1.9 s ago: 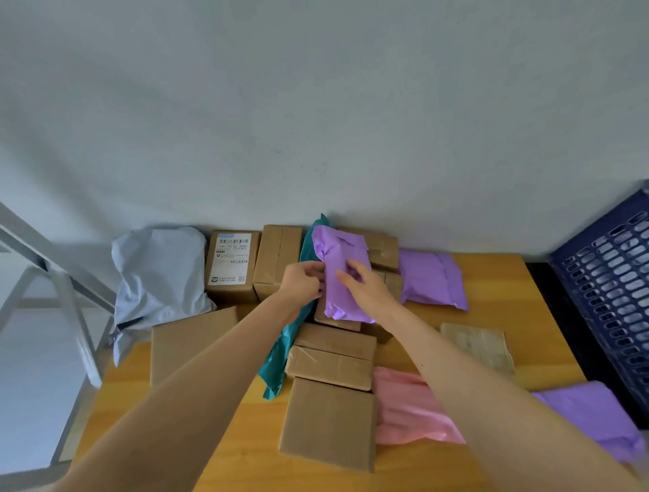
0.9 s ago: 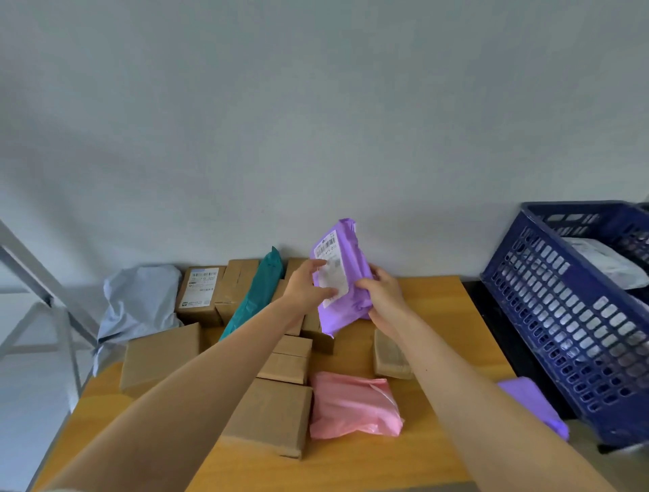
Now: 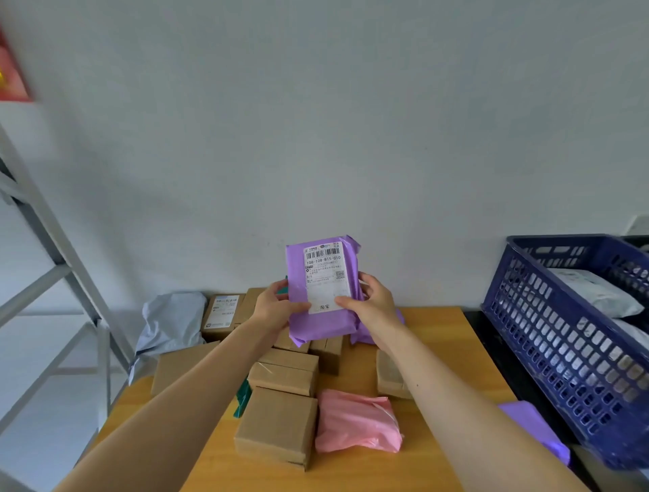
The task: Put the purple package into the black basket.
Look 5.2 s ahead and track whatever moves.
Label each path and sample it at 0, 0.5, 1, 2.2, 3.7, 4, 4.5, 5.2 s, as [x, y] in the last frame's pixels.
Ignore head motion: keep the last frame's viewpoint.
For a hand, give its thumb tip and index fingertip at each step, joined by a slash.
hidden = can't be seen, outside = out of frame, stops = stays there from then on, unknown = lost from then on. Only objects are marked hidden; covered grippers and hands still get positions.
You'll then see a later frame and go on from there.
purple mailer package: [322, 289] [311, 288] [317, 307] outside outside outside outside outside
left hand: [311, 307]/[292, 283] [283, 308]/[273, 275] [281, 326]/[277, 293] outside/[638, 423] outside outside outside outside
right hand: [335, 300]/[350, 275] [324, 307]/[342, 273] [323, 336]/[343, 301] outside outside outside outside outside

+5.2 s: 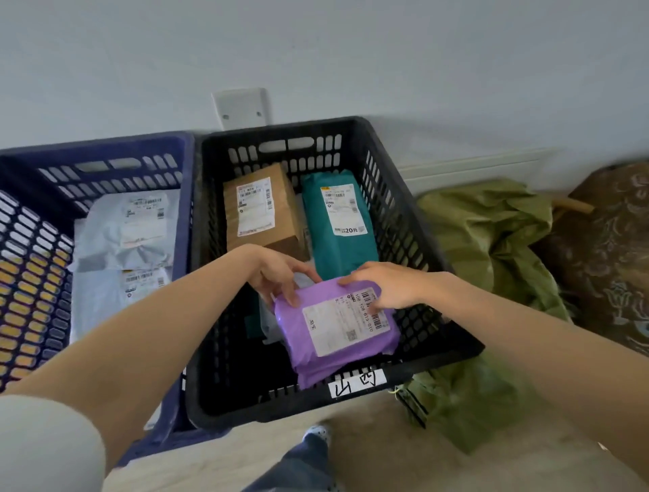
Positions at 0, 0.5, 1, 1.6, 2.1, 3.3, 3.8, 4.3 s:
purple mailer package: [337, 328] [334, 352] [333, 357] [332, 359] [336, 362] [345, 332] [345, 332] hidden
left hand: [289, 308]/[322, 290] [301, 330]/[328, 313] [301, 320]/[327, 314] [268, 348]/[304, 353] [269, 365]/[302, 349] [282, 307]/[307, 289] [68, 370]/[99, 320] outside
right hand: [367, 310]/[338, 276] [378, 347]/[344, 314] [384, 342]/[345, 326] [380, 334]/[328, 333] [365, 345]/[342, 327] [346, 308]/[329, 271] [188, 304]/[181, 263] outside

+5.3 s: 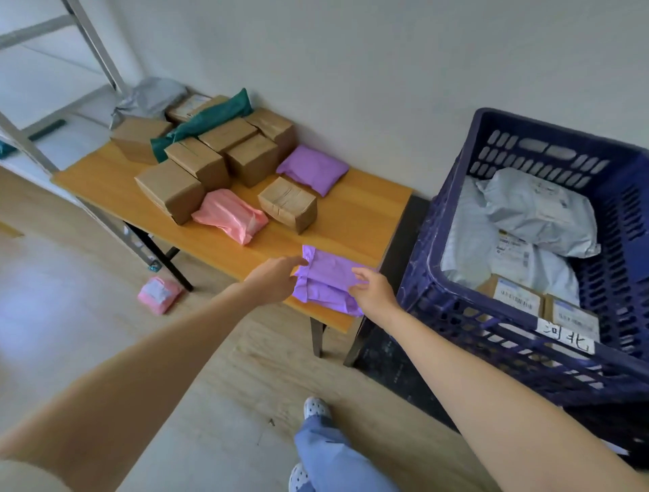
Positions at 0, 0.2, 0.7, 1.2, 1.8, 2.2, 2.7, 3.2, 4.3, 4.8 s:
purple mailer package: [331, 280] [334, 278] [335, 279] [330, 280] [318, 260] [307, 209] [321, 135] [329, 106] [357, 127] [472, 221]
left hand: [292, 275]/[305, 260] [291, 277]/[305, 266] [299, 276]/[318, 265] [301, 290]/[317, 268] [287, 259]/[303, 243] [281, 211]/[284, 212] [288, 143]/[287, 144] [298, 112]/[302, 104] [314, 123]/[330, 91] [414, 203]/[446, 168]
right hand: [350, 286]/[352, 270] [349, 290]/[351, 274] [354, 294]/[363, 274] [347, 292]/[359, 274] [330, 253]/[349, 239] [323, 181]/[347, 166] [318, 156]/[369, 124] [325, 126]/[370, 96] [334, 146]/[390, 121] [442, 255]/[509, 239]

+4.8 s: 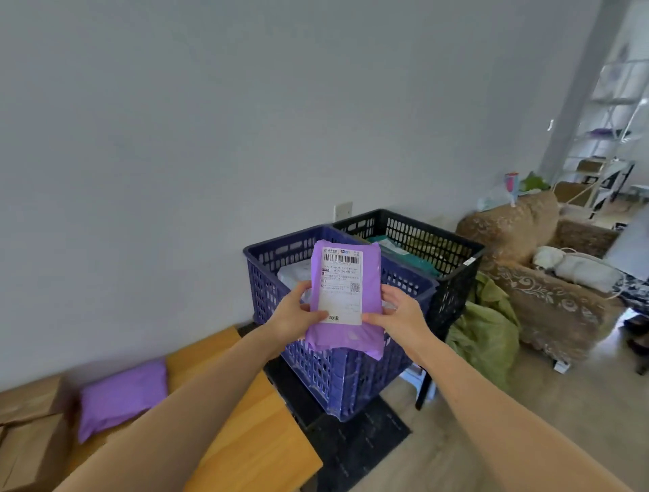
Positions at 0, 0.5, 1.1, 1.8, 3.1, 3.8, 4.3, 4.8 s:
purple mailer package: [345, 297] [482, 276] [511, 252] [459, 218] [434, 259] [427, 290] stops
left hand: [326, 312]/[320, 284] [445, 291]/[436, 269] [478, 266]/[469, 247] [443, 235]/[433, 222] [411, 265]/[389, 253] [431, 298]/[421, 289] [433, 306]/[432, 304] [430, 306]/[424, 308]
right hand: [364, 321]/[373, 290] [476, 304]/[481, 269] [501, 276]/[506, 251] [457, 240]/[460, 222] [432, 274]/[423, 273] [432, 300]/[426, 305] [431, 295]/[420, 289] [426, 292]/[414, 296]

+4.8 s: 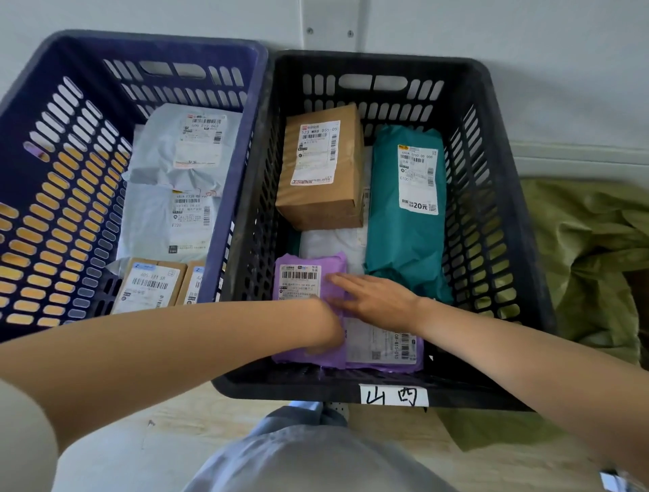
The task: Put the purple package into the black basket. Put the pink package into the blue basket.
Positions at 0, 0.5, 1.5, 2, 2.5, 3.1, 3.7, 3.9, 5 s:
purple mailer package: [310, 308] [312, 312] [308, 335] hidden hidden hidden hidden hidden hidden
left hand: [303, 338]/[317, 324] [309, 343]/[332, 329] [153, 205]/[158, 166] outside outside outside outside outside outside
right hand: [349, 305]/[323, 293] [357, 302]/[329, 277] [222, 186]/[205, 147] outside outside outside outside outside outside

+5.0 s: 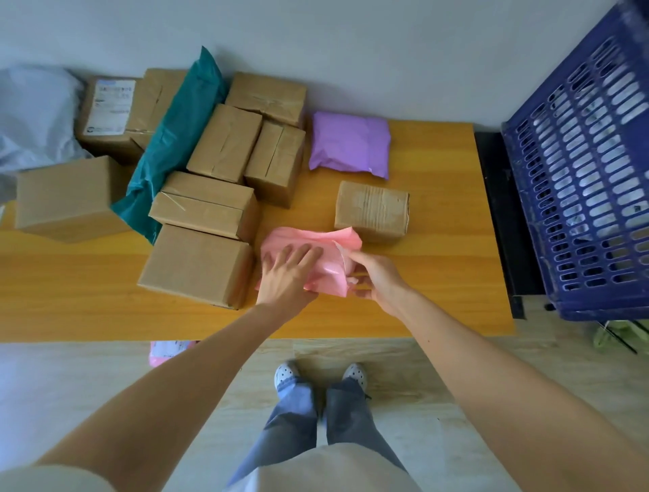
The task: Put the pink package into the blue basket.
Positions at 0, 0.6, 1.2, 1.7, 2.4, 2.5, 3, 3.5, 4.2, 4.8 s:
pink mailer package: [312, 260] [314, 194] [317, 120] [335, 148] [308, 144] [309, 125] [316, 128] [411, 156] outside outside
left hand: [311, 287]/[317, 247] [318, 220]/[307, 185] [298, 94]/[287, 93] [326, 98]/[327, 2] [297, 98]/[290, 96] [280, 86]/[275, 83] [281, 129]/[270, 102] [379, 160]/[384, 112] outside outside
right hand: [342, 249]/[343, 265] [327, 208]/[338, 179] [334, 144]/[338, 98] [351, 156]/[348, 109] [335, 123]/[375, 16] [331, 126]/[410, 18] [334, 159]/[371, 99] [427, 200]/[490, 129] outside outside

